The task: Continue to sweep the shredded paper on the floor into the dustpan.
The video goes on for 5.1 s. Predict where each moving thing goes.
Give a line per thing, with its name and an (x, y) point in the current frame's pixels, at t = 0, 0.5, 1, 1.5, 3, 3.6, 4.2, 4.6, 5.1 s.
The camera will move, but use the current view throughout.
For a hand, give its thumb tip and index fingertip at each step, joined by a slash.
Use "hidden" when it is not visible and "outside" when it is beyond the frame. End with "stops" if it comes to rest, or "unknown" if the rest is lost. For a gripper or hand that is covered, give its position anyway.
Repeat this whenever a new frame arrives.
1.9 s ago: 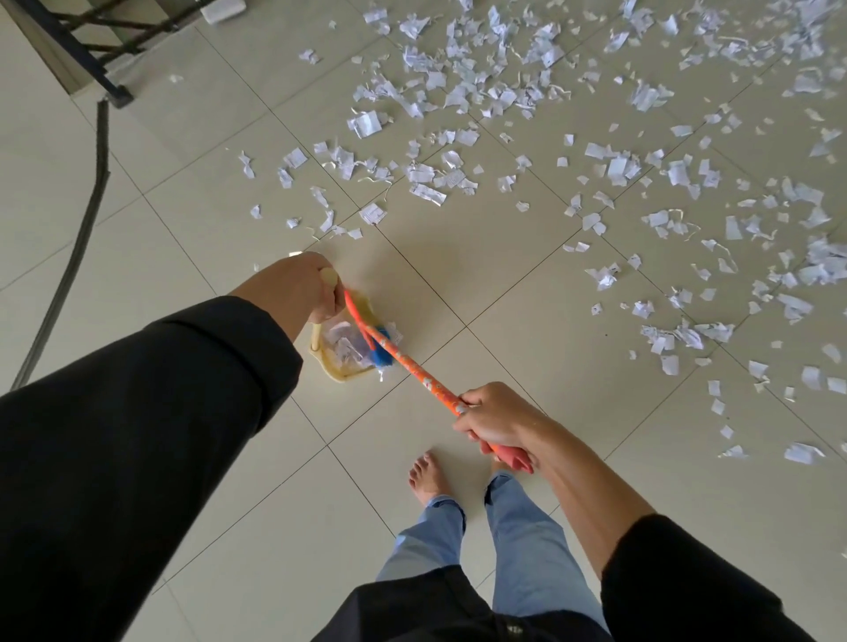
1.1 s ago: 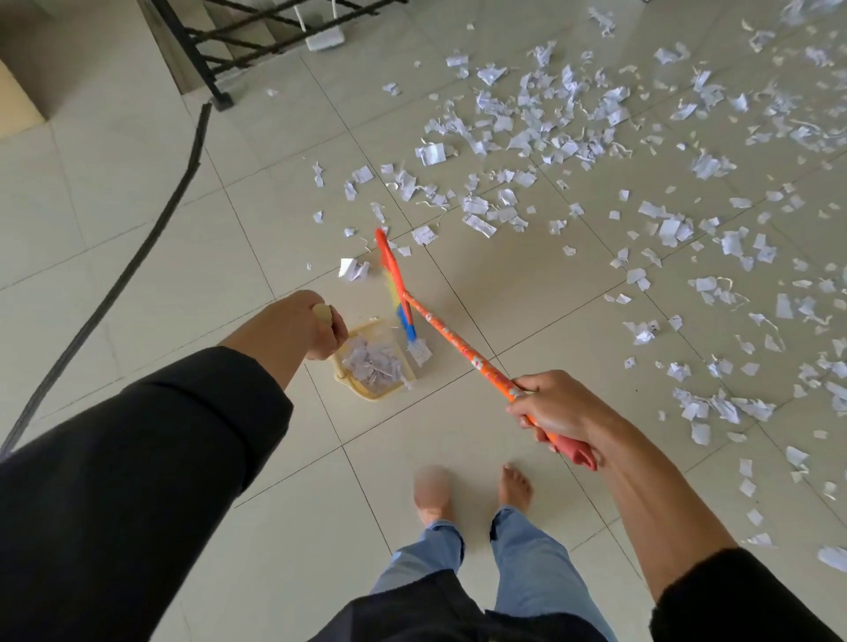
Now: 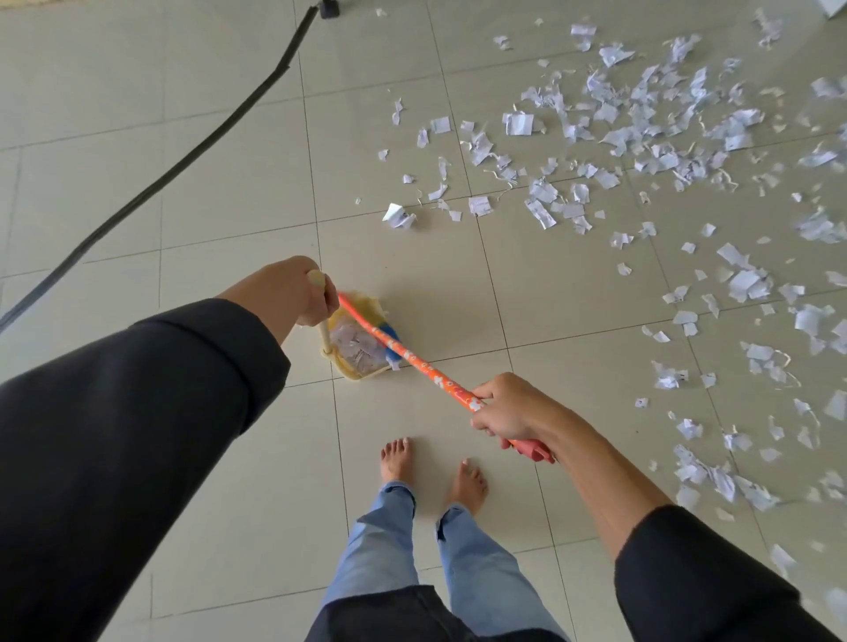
orange-handled broom: (413, 359) (367, 311) (269, 343) (328, 335) (389, 346) (314, 404) (342, 281) (411, 148) (435, 117)
yellow long-handled dustpan: hidden hidden (217, 442) (253, 406) (301, 372) (296, 349) (289, 322) (333, 246) (350, 215)
load of shredded white paper: hidden hidden (222, 442) (257, 407) (307, 372) (298, 349) (288, 322) (334, 249) (351, 217)
right hand: (483, 421)/(475, 417) (454, 377)/(450, 381) (313, 380)/(310, 380) (366, 399)/(359, 394) (461, 445)/(448, 436) (363, 465)/(361, 468) (408, 344)/(409, 348) (448, 190)/(445, 190) (503, 164)/(504, 168)

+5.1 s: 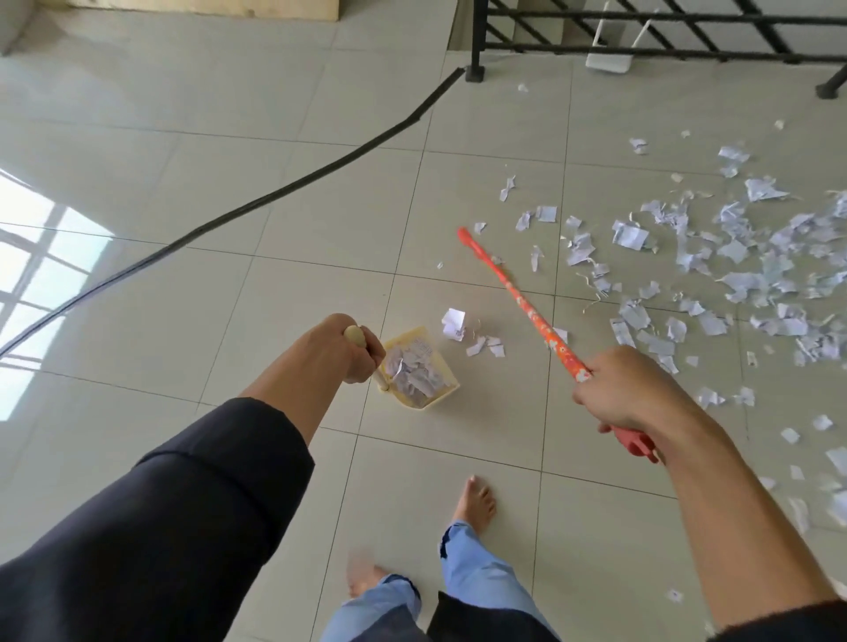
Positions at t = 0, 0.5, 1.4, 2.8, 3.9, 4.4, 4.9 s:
orange-handled broom: (532, 312) (491, 311) (445, 448) (701, 566) (607, 553) (547, 592) (585, 614)
yellow long-handled dustpan: (414, 369) (397, 365) (350, 486) (505, 558) (492, 518) (484, 549) (476, 587)
load of shredded white paper: (414, 372) (397, 369) (352, 483) (501, 552) (495, 513) (488, 546) (479, 584)
left hand: (361, 336)/(361, 333) (352, 355)/(353, 347) (283, 447)/(284, 440) (448, 483)/(452, 477) (455, 441)/(453, 432) unknown
right hand: (590, 392)/(590, 398) (501, 330)/(497, 326) (475, 521)/(469, 515) (764, 638)/(759, 637) outside outside outside

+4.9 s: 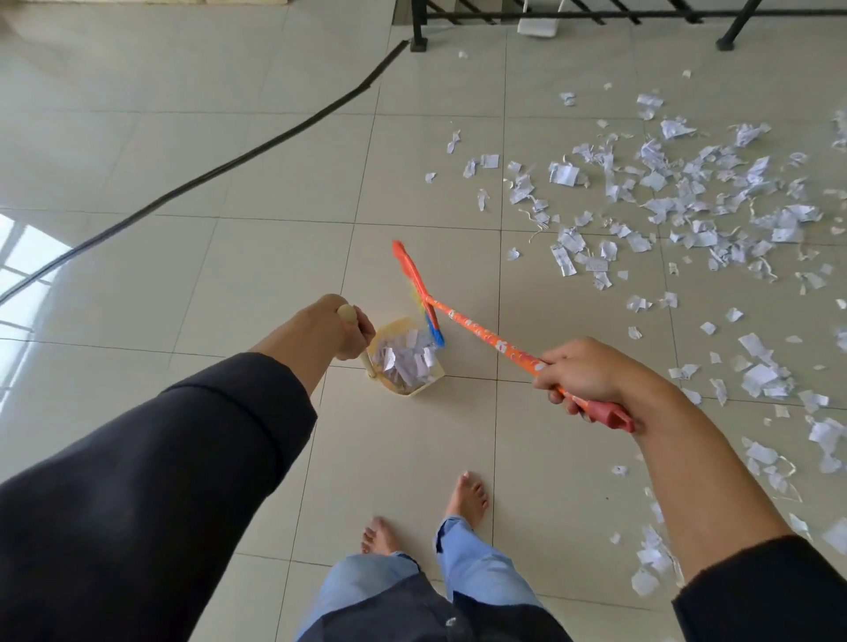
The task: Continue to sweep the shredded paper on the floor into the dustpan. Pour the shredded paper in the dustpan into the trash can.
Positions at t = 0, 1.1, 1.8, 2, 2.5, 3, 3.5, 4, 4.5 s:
orange-handled broom: (472, 327) (235, 350) outside outside outside outside outside outside outside
yellow long-handled dustpan: (402, 356) (137, 429) outside outside outside outside outside outside outside
load of shredded white paper: (406, 359) (240, 360) outside outside outside outside outside stops
left hand: (351, 313)/(349, 309) (71, 493)/(29, 497) outside outside outside outside outside outside outside
right hand: (542, 383)/(539, 387) (291, 402)/(286, 408) outside outside outside outside outside outside outside

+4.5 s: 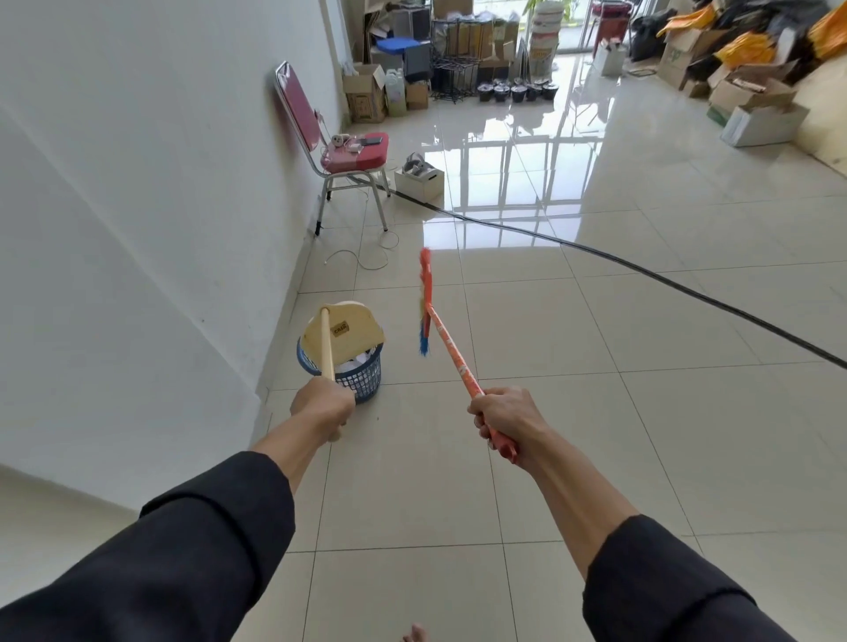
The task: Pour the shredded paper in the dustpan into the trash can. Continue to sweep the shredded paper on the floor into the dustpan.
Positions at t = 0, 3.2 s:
orange-handled broom: (453, 348) outside
yellow long-handled dustpan: (340, 334) outside
left hand: (337, 399)/(326, 402) outside
right hand: (479, 413)/(471, 412) outside

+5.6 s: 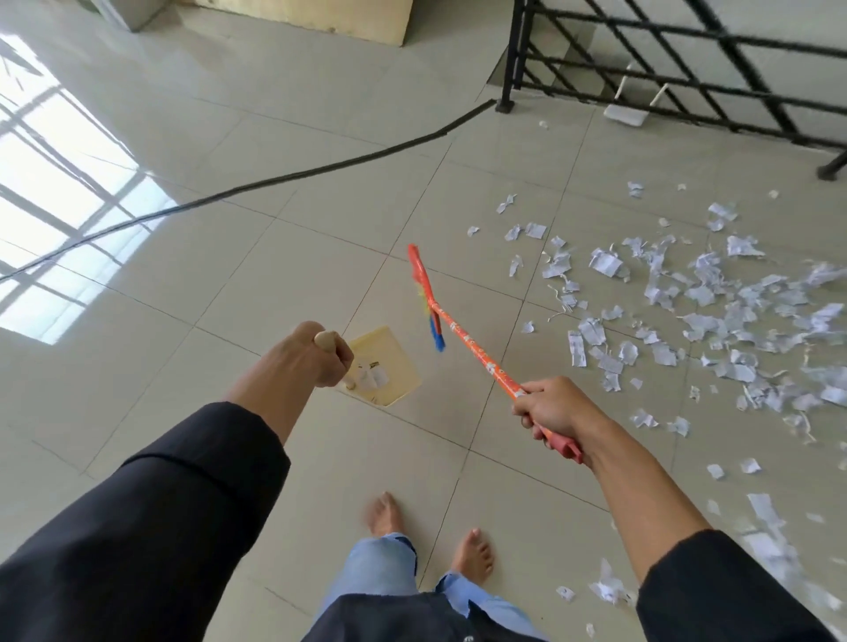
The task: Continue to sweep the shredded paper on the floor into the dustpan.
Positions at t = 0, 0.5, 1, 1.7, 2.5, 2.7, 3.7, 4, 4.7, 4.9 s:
orange-handled broom: (470, 343) (631, 335) (600, 303) (608, 298) (666, 225) (706, 185) (669, 168) (646, 111) (499, 92) (495, 68)
yellow long-handled dustpan: hidden hidden (535, 191) (565, 183) (608, 142) (627, 132) (599, 106) (558, 87) (446, 56) (419, 49)
small pile of white paper scraps: (589, 338) (589, 338) (589, 338) (589, 338) (627, 186) (643, 177) (629, 167) (602, 141) (508, 102) (523, 277)
right hand: (523, 413)/(518, 415) (626, 408)/(614, 409) (597, 347)/(596, 345) (591, 345)/(583, 343) (695, 273)/(683, 283) (720, 233)/(711, 243) (710, 194)/(708, 198) (667, 148)/(663, 151) (508, 103)/(505, 107) (509, 91)/(505, 95)

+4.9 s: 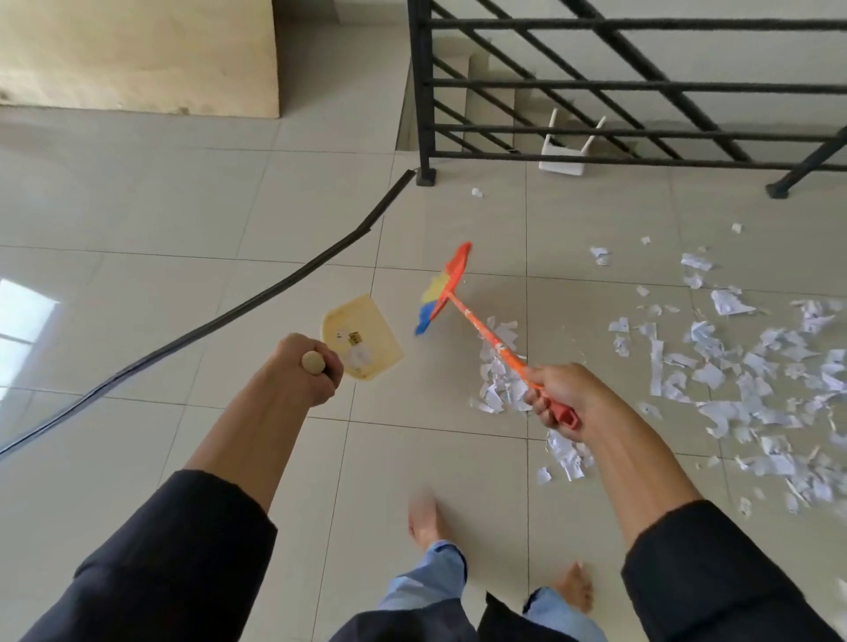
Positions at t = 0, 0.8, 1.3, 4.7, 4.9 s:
orange-handled broom: (486, 331) (476, 186) (473, 122) outside (558, 551)
yellow long-handled dustpan: (360, 339) (406, 218) (413, 130) (478, 591) (469, 582)
left hand: (318, 333)/(310, 324) (365, 242)/(364, 239) (377, 160)/(377, 154) (402, 580)/(400, 579) (382, 581)/(380, 575)
right hand: (521, 372)/(516, 381) (489, 223)/(484, 225) (490, 150)/(490, 142) outside (585, 620)/(561, 609)

